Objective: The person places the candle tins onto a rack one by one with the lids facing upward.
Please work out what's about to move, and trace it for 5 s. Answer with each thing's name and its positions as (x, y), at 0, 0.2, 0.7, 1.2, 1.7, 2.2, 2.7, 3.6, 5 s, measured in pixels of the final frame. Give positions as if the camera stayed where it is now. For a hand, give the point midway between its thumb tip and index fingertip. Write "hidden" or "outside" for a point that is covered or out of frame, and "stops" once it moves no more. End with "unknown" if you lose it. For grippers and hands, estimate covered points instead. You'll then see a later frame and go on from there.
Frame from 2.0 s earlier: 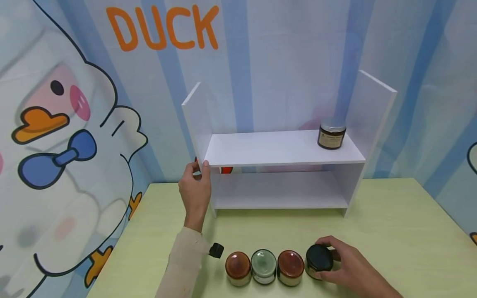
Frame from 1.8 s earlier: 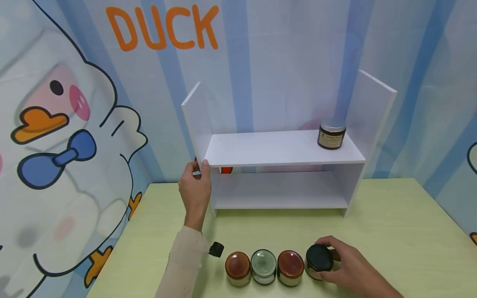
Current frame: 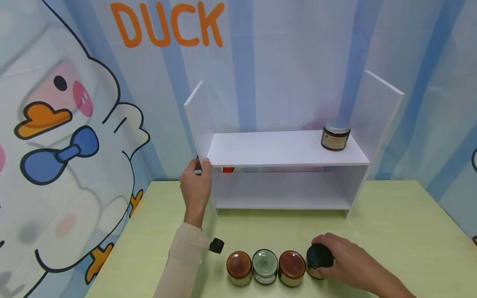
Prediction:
amber candle jar with black lid: (319, 261) (319, 261) (320, 261) (320, 261) (319, 256) (317, 245) (317, 229) (318, 203) (316, 174)
right hand: (306, 250) (305, 250) (309, 248) (311, 245) (309, 241) (308, 230) (309, 215) (310, 190) (310, 164)

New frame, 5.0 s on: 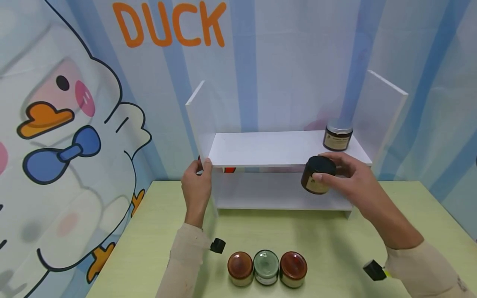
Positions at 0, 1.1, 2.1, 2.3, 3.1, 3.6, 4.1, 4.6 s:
amber candle jar with black lid: (318, 175) (314, 161) (310, 152) (310, 150) (309, 147) (308, 144) (307, 141) (307, 139)
right hand: (312, 165) (308, 151) (302, 143) (301, 142) (297, 138) (296, 135) (296, 133) (296, 131)

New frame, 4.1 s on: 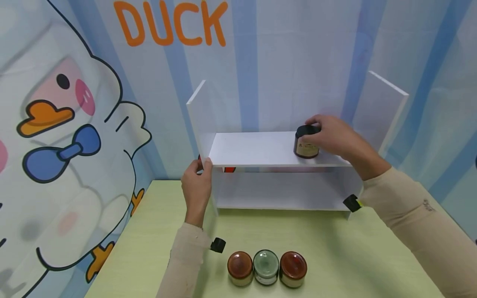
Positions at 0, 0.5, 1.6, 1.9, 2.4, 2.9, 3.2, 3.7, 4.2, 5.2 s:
right hand: (297, 133) (296, 131) (298, 129) (296, 130) (297, 131) (298, 129) (304, 129) (319, 146) (322, 168) (315, 194)

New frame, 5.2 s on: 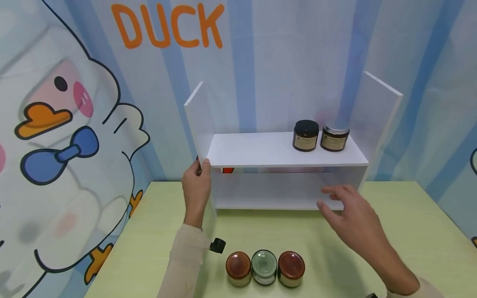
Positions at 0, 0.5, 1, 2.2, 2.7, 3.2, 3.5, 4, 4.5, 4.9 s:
right hand: (312, 194) (311, 200) (306, 205) (291, 229) (285, 244) (280, 255) (279, 256) (277, 257) stops

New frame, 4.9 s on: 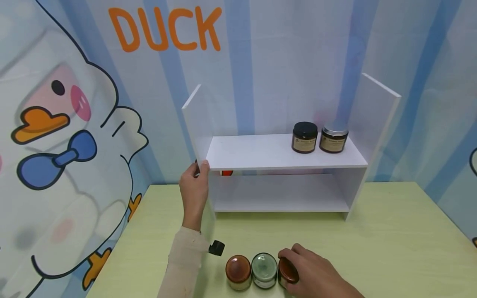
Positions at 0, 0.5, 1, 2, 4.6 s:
amber candle jar with black lid: (291, 272) (293, 272) (298, 271) (304, 269) hidden
right hand: (277, 263) (279, 262) (284, 258) (293, 259) unknown

